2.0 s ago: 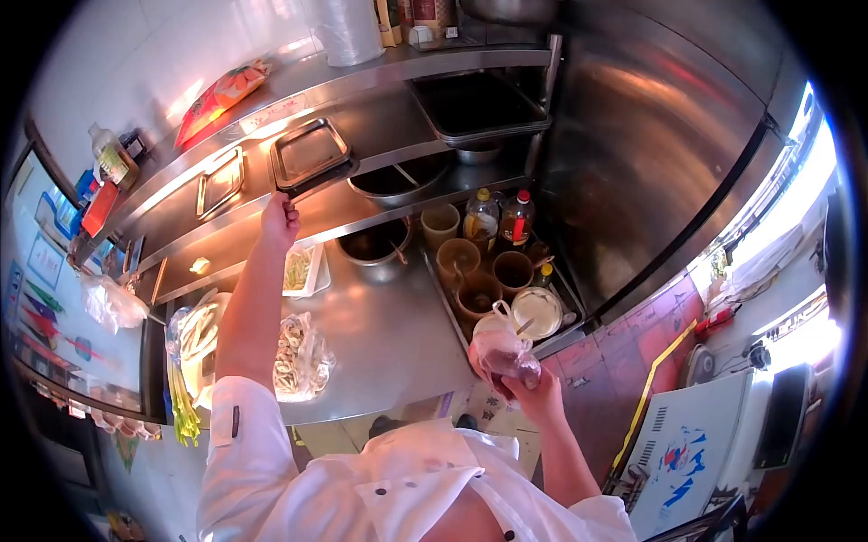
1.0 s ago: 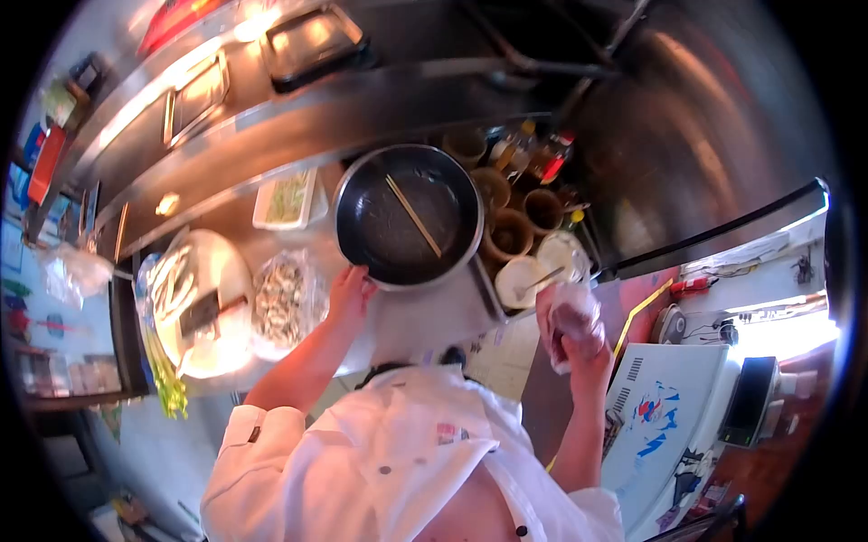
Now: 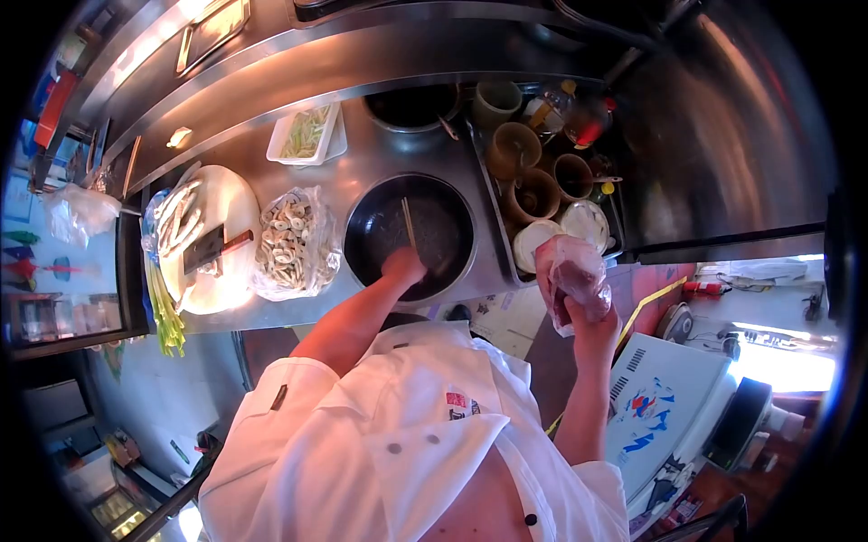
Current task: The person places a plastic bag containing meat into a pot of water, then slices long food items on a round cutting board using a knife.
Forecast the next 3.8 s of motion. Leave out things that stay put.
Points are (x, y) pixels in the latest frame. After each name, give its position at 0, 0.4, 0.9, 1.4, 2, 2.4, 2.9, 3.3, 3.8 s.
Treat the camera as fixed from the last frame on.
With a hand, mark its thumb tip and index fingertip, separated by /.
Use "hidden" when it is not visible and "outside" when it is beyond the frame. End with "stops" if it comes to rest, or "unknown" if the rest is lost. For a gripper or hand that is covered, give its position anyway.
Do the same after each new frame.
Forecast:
plastic bag of meat: (572, 278) (562, 259) (550, 261) (534, 272) (505, 254) (457, 231) (436, 238) (443, 237) (467, 235)
pair of wooden chopsticks: (410, 228) (410, 232) (364, 216) (363, 175) (377, 167) stops
blue cloth: hidden hidden hidden hidden hidden (134, 318) (141, 294) (147, 294) (171, 259)
left hand: (424, 264)/(415, 266) (419, 265)/(408, 276) (367, 252)/(362, 269) (348, 207)/(343, 204) (344, 301)/(342, 303) (215, 321)/(213, 321) (149, 310)/(145, 309) (148, 308)/(145, 311) (149, 278)/(157, 262)
right hand: (570, 299)/(584, 284) (563, 282)/(574, 269) (552, 284)/(565, 269) (537, 298)/(551, 282) (509, 276)/(517, 255) (461, 249)/(471, 232) (434, 250)/(447, 240) (440, 244)/(451, 243) (467, 255)/(471, 246)

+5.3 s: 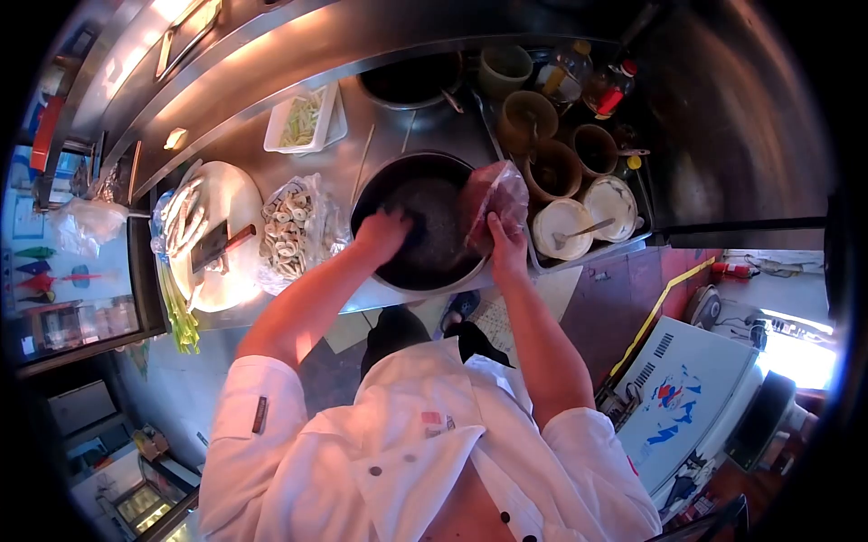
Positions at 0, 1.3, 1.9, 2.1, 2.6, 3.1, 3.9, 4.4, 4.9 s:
plastic bag of meat: (495, 202) (483, 194) (406, 227) (429, 225) (400, 173) (382, 21) (360, 16) stops
large dark metal pot: (422, 221) (422, 221) (422, 221) (435, 224) (407, 173) (375, 26) (363, 25) stops
blue cloth: (407, 224) (374, 247) (256, 340) (233, 331) (208, 285) (220, 342) (155, 313) (164, 307) (164, 307)
short pale sausage-like piece: (195, 293) (195, 293) (195, 293) (195, 293) (195, 293) (195, 293) (195, 293) (194, 292) (183, 305)
left hand: (392, 237)/(406, 222) (354, 255)/(357, 225) (245, 347)/(244, 330) (220, 334)/(223, 317) (199, 290)/(203, 273) (207, 349)/(208, 332) (150, 318)/(145, 313) (190, 296)/(181, 283) (176, 311)/(174, 302)
right hand: (493, 216)/(494, 207) (477, 211)/(492, 202) (439, 237)/(455, 215) (474, 248)/(494, 240) (443, 244)/(440, 252) (394, 47)/(391, 55) (301, 277)/(305, 279) (220, 256)/(208, 243) (213, 266)/(209, 252)

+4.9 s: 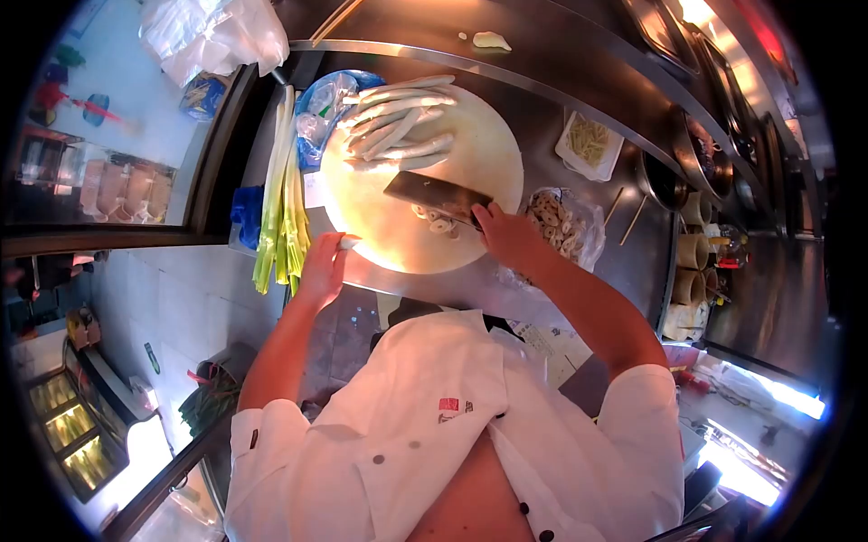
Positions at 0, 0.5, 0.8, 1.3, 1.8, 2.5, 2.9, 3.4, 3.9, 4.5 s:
cleaver with wooden handle: (437, 196) (430, 221) (455, 209) (433, 214) (424, 223) (404, 214) (415, 224) (414, 227) (409, 226) (400, 217)
short pale sausage-like piece: (347, 243) (363, 245) (403, 225) (412, 225) (405, 226) (402, 226) (400, 227) (396, 229) stops
small heap of pale slices: (437, 221) (444, 218) (449, 208) stops
left hand: (343, 250)/(345, 236) (360, 253)/(367, 240) (417, 229)/(424, 214) (412, 232)/(419, 222) (412, 232)/(419, 222) (409, 235)/(419, 222) (409, 234)/(415, 224) (403, 237)/(412, 225) (400, 237)/(409, 226) (396, 241)/(406, 227)
right hand: (485, 234)/(481, 211) (461, 259)/(472, 260) (485, 251)/(493, 252) (473, 257)/(475, 251) (473, 264)/(477, 262) (449, 249)/(454, 245) (461, 262)/(466, 260) (463, 269)/(469, 267) (460, 268)/(465, 266) (451, 252)/(456, 252)

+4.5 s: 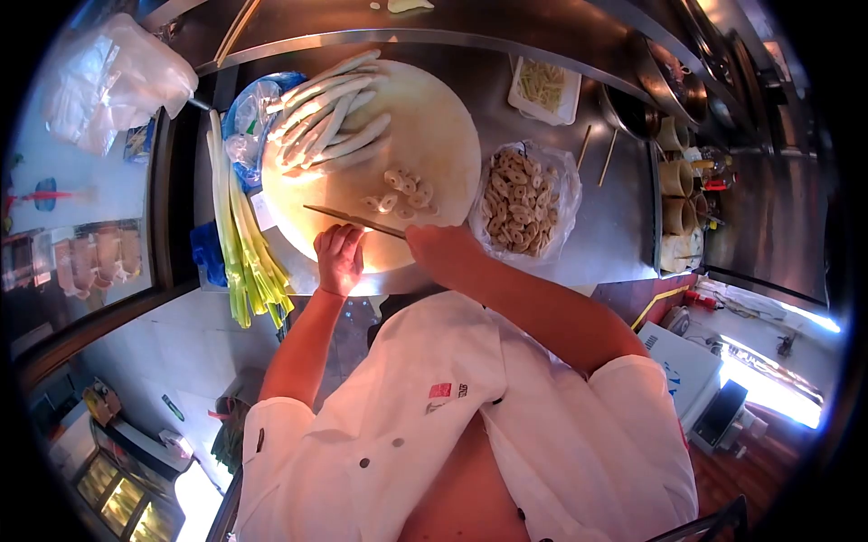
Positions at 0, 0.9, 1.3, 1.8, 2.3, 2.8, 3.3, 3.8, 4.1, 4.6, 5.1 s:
cleaver with wooden handle: (354, 220) (331, 215) (340, 225) (337, 229) (327, 228) (322, 214) (315, 218) (313, 226) (314, 229) (318, 213) (369, 236)
short pale sausage-like piece: (349, 229) (344, 229) (343, 233) (339, 236) (336, 236) (336, 233) (334, 234) (331, 237) (329, 239) (339, 232) hidden
left hand: (358, 243)/(363, 228) (358, 240)/(360, 226) (352, 244)/(357, 229) (347, 246)/(353, 230) (345, 247)/(351, 235) (340, 245)/(345, 232) (339, 246)/(342, 234) (336, 245)/(339, 233) (333, 248)/(336, 237) (339, 250)/(341, 236) (339, 237)/(299, 219)
right hand: (415, 245)/(421, 243) (387, 246)/(390, 240) (395, 257)/(400, 253) (396, 259)/(401, 255) (387, 255)/(396, 253) (379, 245)/(386, 240) (369, 245)/(375, 241) (369, 254)/(375, 250) (374, 254)/(381, 250) (375, 239)/(382, 237) (423, 263)/(416, 237)

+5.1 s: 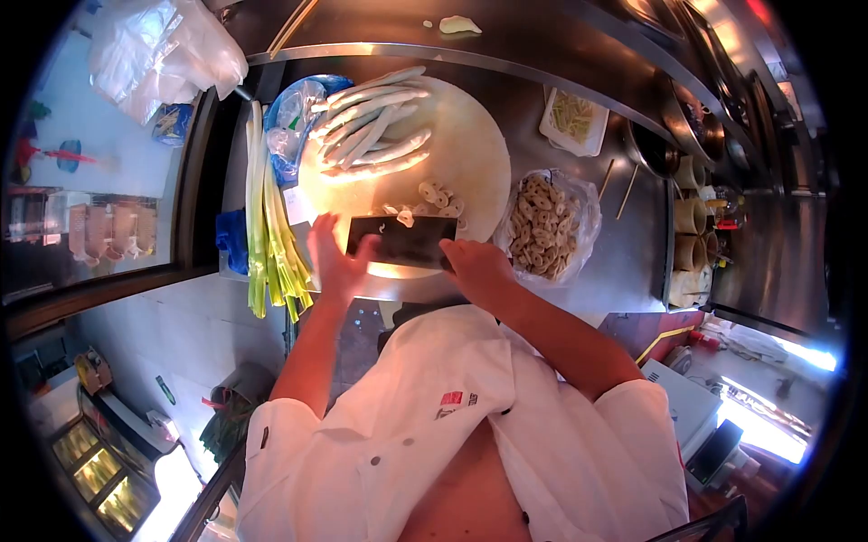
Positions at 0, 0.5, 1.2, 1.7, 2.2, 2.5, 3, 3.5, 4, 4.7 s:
cleaver with wooden handle: (401, 241) (461, 255) (514, 234) (488, 222) (437, 220) (502, 237) (614, 255) (611, 269) (632, 289) (583, 246)
small heap of pale slices: (427, 206) (425, 208) (430, 206) (439, 208) (423, 198) (482, 205) (532, 218) hidden hidden hidden
left hand: (372, 238)/(335, 216) (392, 227)/(362, 196) (457, 270)/(456, 215) (461, 229)/(432, 184) (443, 207)/(435, 187) (510, 220)/(506, 202) (561, 240)/(556, 209) (593, 292)/(620, 260) (532, 245)/(538, 221) (470, 216)/(466, 213)
right hand: (450, 272)/(446, 247) (501, 297)/(511, 276) (524, 275)/(523, 284) (498, 262)/(500, 271) (439, 262)/(440, 264) (504, 284)/(505, 284) (614, 309)/(618, 302) (615, 312)/(623, 288) (632, 337)/(645, 313) (591, 302)/(605, 279)

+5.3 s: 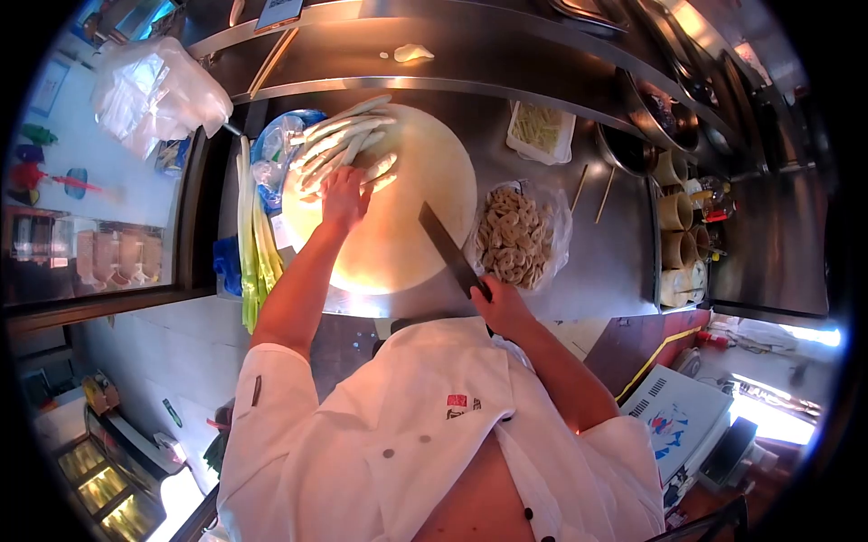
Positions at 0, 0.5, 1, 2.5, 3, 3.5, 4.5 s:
cleaver with wooden handle: (449, 248) (452, 250) (452, 251) (385, 233) (386, 239) (382, 240) (368, 243)
long pale sausage-like piece: (357, 192) (354, 193) (355, 206) (360, 252) (359, 253) (356, 254) (347, 255)
left hand: (366, 190)/(361, 169) (355, 204)/(353, 186) (351, 208)/(351, 195) (392, 254)/(396, 243) (389, 255)/(391, 246) (383, 256)/(386, 246) (374, 258)/(377, 248)
right hand: (476, 290)/(480, 286) (477, 290)/(486, 292) (476, 292)/(486, 292) (439, 262)/(444, 260) (439, 270)/(443, 266) (431, 276)/(435, 271) (418, 279)/(421, 274)

